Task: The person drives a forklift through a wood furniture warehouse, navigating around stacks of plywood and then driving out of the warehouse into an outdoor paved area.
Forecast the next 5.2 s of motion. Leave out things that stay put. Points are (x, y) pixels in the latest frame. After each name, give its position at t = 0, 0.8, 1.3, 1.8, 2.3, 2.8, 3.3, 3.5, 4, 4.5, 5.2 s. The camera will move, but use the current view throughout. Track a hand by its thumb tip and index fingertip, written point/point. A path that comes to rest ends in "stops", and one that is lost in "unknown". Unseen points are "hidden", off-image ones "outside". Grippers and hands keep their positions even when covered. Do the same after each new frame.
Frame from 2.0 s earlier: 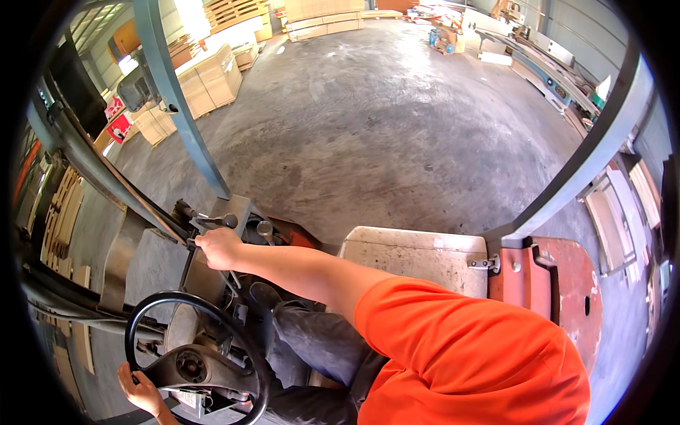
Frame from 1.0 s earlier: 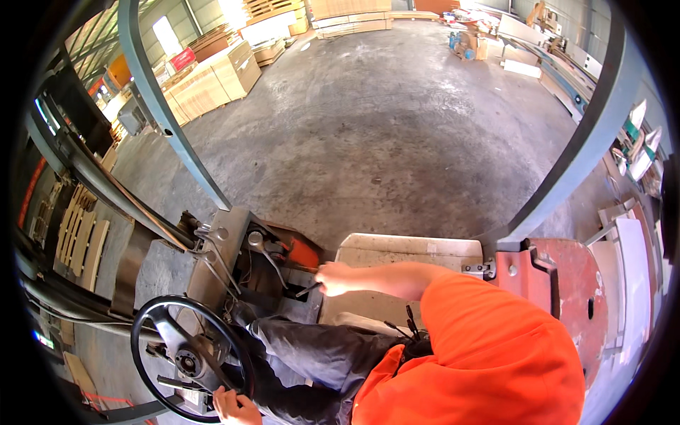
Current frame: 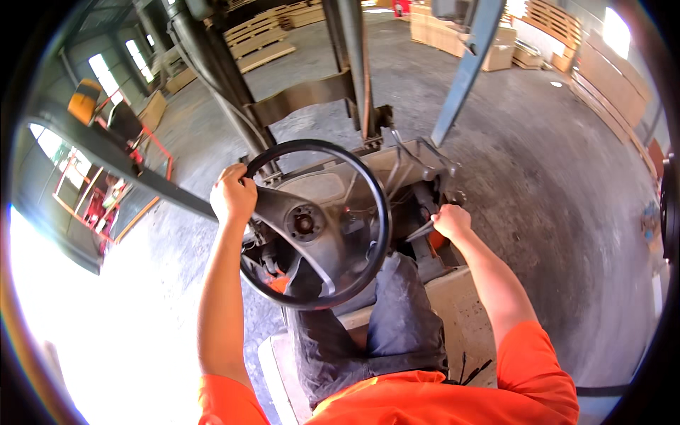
black steering wheel: (308, 223) (335, 215) (355, 199) (377, 235) (433, 413) outside hidden hidden hidden hidden hidden
bent hydraulic lift lever: (412, 159) hidden hidden hidden (570, 139) (644, 221) (653, 289) hidden hidden hidden hidden
left hand: (243, 179)/(244, 171) (424, 266)/(417, 260) (450, 192)/(445, 170) (463, 158)/(450, 135) (553, 413)/(561, 406) unknown

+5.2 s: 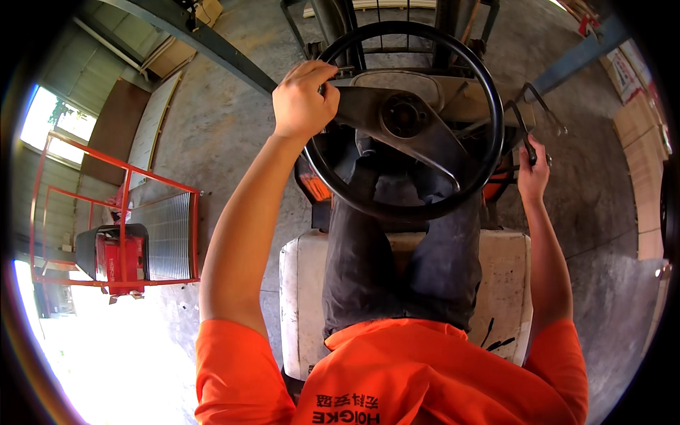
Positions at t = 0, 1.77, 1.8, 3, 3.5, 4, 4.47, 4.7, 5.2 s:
black steering wheel: (403, 118) (408, 132) (408, 130) (412, 124) (417, 109) (426, 94) (436, 89) (438, 88) (449, 80)
bent hydraulic lift lever: (522, 127) (544, 109) stops
bent hydraulic tilt lever: (544, 106) (557, 79) (557, 78) (558, 126) (569, 125) (571, 84) (571, 88) (570, 88) (569, 83)
left hand: (325, 79)/(332, 68) (327, 88)/(335, 74) (328, 88)/(335, 74) (343, 182)/(351, 181) (471, 29)/(467, 25) (358, 112)/(363, 100) (492, 176)/(498, 165) (509, 167)/(516, 156) (427, 142)/(436, 135)
right hand: (523, 147)/(529, 136) (568, 81)/(566, 80) (568, 81)/(567, 80) (541, 132)/(551, 122) (578, 148)/(589, 139) (580, 86)/(580, 83) (580, 95)/(582, 92) (578, 94)/(580, 92) (575, 91)/(577, 89)

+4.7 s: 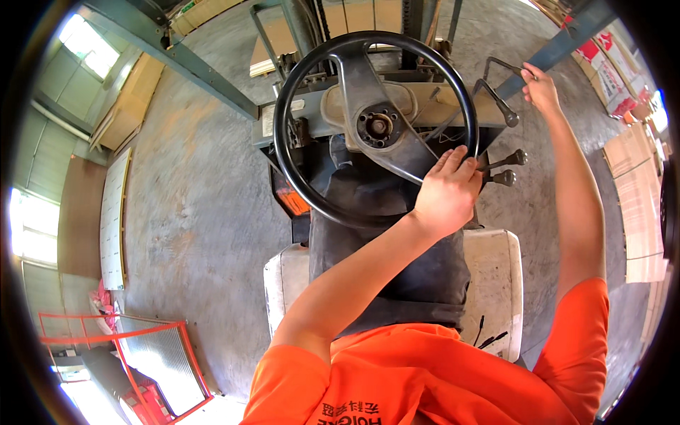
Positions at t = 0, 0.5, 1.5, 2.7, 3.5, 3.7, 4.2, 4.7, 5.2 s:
black steering wheel: (377, 127) (386, 117) (385, 107) (375, 110) stops
bent hydraulic lift lever: (497, 101) (497, 101) (478, 81) (492, 115) (505, 128) (507, 122) (511, 124) (491, 101) (491, 101)
bent hydraulic tilt lever: (513, 69) (511, 65) (494, 90) stops
direction lever with round knob: (499, 178) (499, 178) (499, 178) (499, 178) (499, 178) (499, 178) (499, 178) (486, 173) (490, 223)
left hand: (470, 188)/(475, 175) (381, 194)/(388, 184) (316, 81)/(321, 69) (327, 82)/(326, 78) (316, 89)/(318, 78) (320, 86)/(322, 79) (324, 86)/(326, 79) (320, 95)/(323, 86) (318, 87)/(321, 78)
right hand: (521, 70)/(522, 65) (517, 66)/(518, 62) (479, 97)/(480, 86) (496, 123)/(495, 121) (513, 132)/(510, 142) (516, 130)/(515, 142) (520, 130)/(516, 137) (490, 162)/(494, 164) (498, 184)/(499, 174)

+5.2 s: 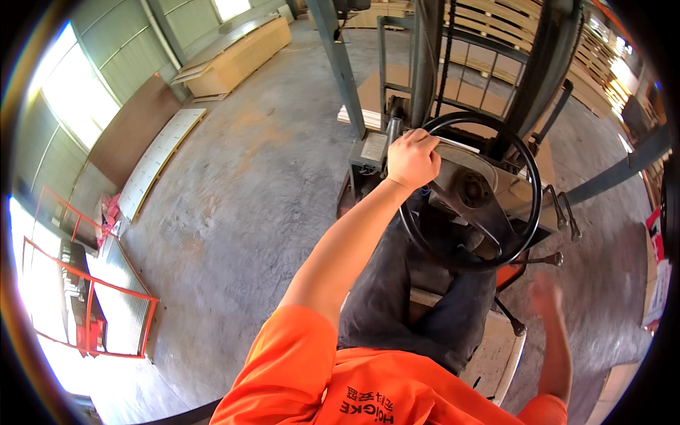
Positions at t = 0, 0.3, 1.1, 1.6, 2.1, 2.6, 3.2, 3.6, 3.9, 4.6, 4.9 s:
black steering wheel: (472, 191) (476, 190) (485, 189) (509, 200) (579, 258) hidden hidden hidden hidden hidden hidden
bent hydraulic lift lever: (557, 208) (558, 198) (562, 222) (570, 213) (614, 281) hidden hidden hidden hidden hidden hidden
left hand: (430, 149)/(437, 143) (442, 147)/(441, 143) (539, 263)/(544, 254) (505, 270)/(504, 264) (642, 270)/(640, 256) unknown
right hand: (534, 285)/(537, 277) (560, 203)/(563, 197) (556, 233)/(562, 222) (570, 218)/(573, 209) (622, 250)/(623, 238) unknown

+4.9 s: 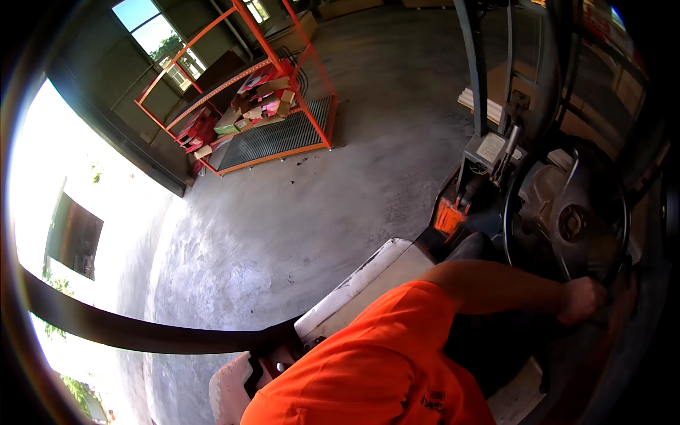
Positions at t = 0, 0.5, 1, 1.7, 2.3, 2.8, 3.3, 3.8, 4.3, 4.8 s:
black steering wheel: (567, 221) (478, 284) (388, 371) (366, 315) (335, 314) (236, 296) (191, 284) (180, 282) (172, 270) (170, 234)
bent hydraulic lift lever: hidden hidden outside (462, 406) (394, 417) (292, 388) (226, 365) (211, 356) (196, 338) (203, 326)
bent hydraulic tilt lever: (359, 416) (359, 416) (359, 416) (359, 416) (359, 416) (359, 416) (359, 416) (359, 416) (359, 416) (299, 419)
left hand: (580, 317)/(587, 309) (422, 337)/(429, 337) (327, 310)/(343, 310) (411, 285)/(431, 279) (351, 371)/(360, 369) (226, 260)/(230, 260) (185, 260)/(186, 262) (182, 275)/(183, 278) (179, 274)/(179, 276) (175, 243)/(174, 245)
right hand: (625, 277)/(631, 267) (590, 345)/(597, 338) outside (419, 411)/(438, 411) (371, 412)/(385, 419) (272, 382)/(281, 391) (212, 356)/(218, 365) (201, 346)/(206, 353) (189, 330)/(193, 336) (160, 306)/(158, 311)

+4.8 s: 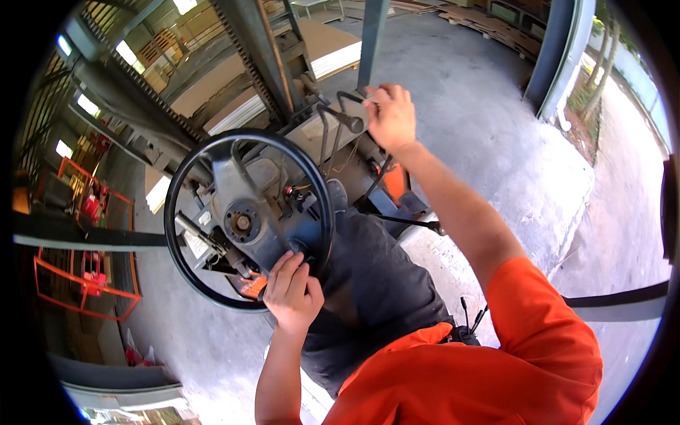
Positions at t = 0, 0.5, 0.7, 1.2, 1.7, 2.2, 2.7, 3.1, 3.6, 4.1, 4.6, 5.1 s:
black steering wheel: (248, 220) (219, 334) (212, 360) (215, 381) (242, 413) outside outside outside outside outside outside outside
bent hydraulic tilt lever: (359, 100) (368, 77) (376, 80) (403, 86) (423, 112) (463, 202) (488, 259) (481, 303) (493, 326) (498, 321) (495, 377) (474, 422)
left hand: (309, 272)/(312, 266) (275, 382)/(277, 381) (264, 400)/(265, 400) (260, 407)/(257, 407) (236, 412)/(233, 412) outside/(254, 421) outside outside outside outside outside outside
right hand: (368, 105)/(370, 95) (343, 130)/(346, 122) (340, 163)/(348, 148) (364, 182)/(372, 164) (419, 220)/(422, 201) (426, 382)/(432, 367) outside/(448, 418) outside outside outside outside outside

